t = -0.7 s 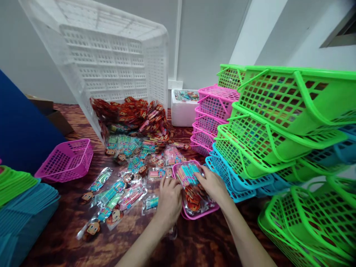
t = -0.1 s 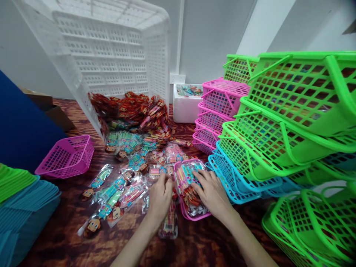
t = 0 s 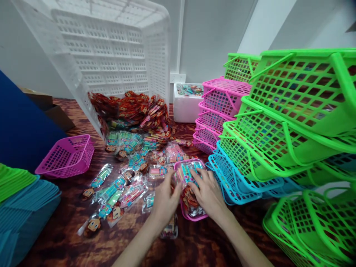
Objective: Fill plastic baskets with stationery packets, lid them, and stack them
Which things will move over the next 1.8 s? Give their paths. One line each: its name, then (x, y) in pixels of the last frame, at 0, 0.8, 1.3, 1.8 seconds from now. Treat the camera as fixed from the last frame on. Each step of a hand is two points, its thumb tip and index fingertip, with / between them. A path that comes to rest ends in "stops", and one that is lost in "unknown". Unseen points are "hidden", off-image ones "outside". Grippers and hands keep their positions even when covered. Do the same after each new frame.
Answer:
pink plastic basket filled with packets: (194, 191) (197, 188) (198, 190) (196, 203)
left hand: (179, 182)/(180, 176) (182, 181)/(187, 175) (185, 182)/(186, 181) (182, 190)/(184, 194)
right hand: (191, 181)/(190, 170) (197, 181)/(190, 171) (195, 180)/(191, 171) (198, 191)/(189, 178)

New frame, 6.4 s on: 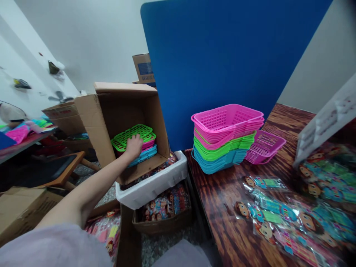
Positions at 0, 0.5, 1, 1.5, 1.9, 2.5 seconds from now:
pink perforated lid: (146, 144) (147, 122) (181, 215) (222, 254) (224, 262) (220, 262)
green perforated lids: (132, 137) (141, 116) (181, 220) (210, 238) (209, 242) (214, 228)
left hand: (142, 144)/(141, 143) (134, 132)/(133, 129) (175, 203)/(175, 193) (208, 221)/(203, 221) (213, 231)/(206, 230) (212, 237)/(209, 233)

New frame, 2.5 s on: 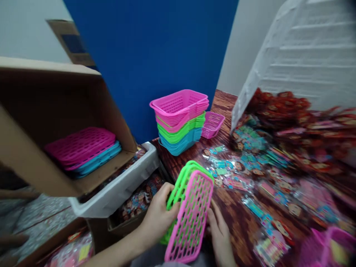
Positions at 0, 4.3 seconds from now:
pink perforated lid: (190, 217) outside
green perforated lids: (182, 194) (129, 139)
left hand: (182, 202)/(179, 200) (351, 236)/(336, 236)
right hand: (207, 211)/(206, 201) outside

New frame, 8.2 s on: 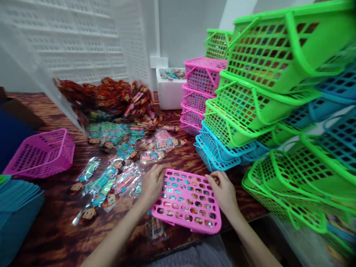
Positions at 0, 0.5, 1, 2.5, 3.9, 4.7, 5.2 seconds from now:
pink plastic basket filled with packets: (186, 206) (187, 206) (188, 208) (185, 200) (185, 200) (185, 202) (184, 199)
pink perforated lid: (187, 200) (187, 198) (186, 199) (182, 191) stops
left hand: (163, 169)/(169, 169) (166, 172)/(170, 170) (211, 199)/(212, 180) (194, 217)/(199, 192) (195, 220)/(201, 197) (186, 218)/(204, 199) (197, 231)/(202, 197)
right hand: (206, 174)/(208, 181) (211, 177)/(214, 186) (214, 212)/(209, 191) (216, 210)/(205, 199) (224, 218)/(218, 214) (212, 196)/(210, 198) (205, 175)/(203, 180)

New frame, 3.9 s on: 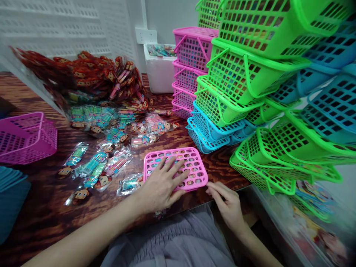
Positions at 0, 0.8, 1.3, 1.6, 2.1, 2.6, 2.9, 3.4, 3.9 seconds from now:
pink plastic basket filled with packets: (175, 175) (174, 176) (174, 175) (173, 175) (171, 176) (172, 180) (168, 183) (168, 166) (167, 161)
pink perforated lid: (175, 170) (173, 171) (174, 170) (173, 171) (173, 171) (175, 173) (172, 174) (170, 159) (169, 157)
left hand: (185, 192)/(190, 173) (177, 192)/(193, 174) (186, 200)/(191, 172) (187, 199)/(191, 171) (172, 150)/(174, 150) (169, 148)/(170, 152) (165, 153)/(159, 158) (153, 153)/(152, 160) (151, 161)/(154, 158)
right hand: (210, 189)/(206, 186) (200, 171)/(199, 173) (195, 154)/(193, 159) (188, 145)/(190, 153) (187, 147)/(192, 154) (189, 144)/(186, 146) (201, 163)/(197, 158) (180, 146)/(178, 141) (185, 155)/(183, 149)

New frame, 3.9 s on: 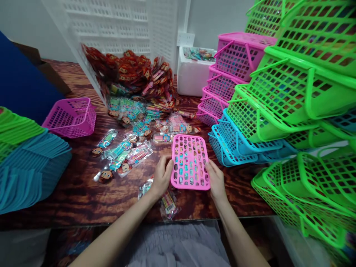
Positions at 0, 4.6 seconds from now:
left hand: (173, 161)/(176, 158) (124, 151)/(117, 141)

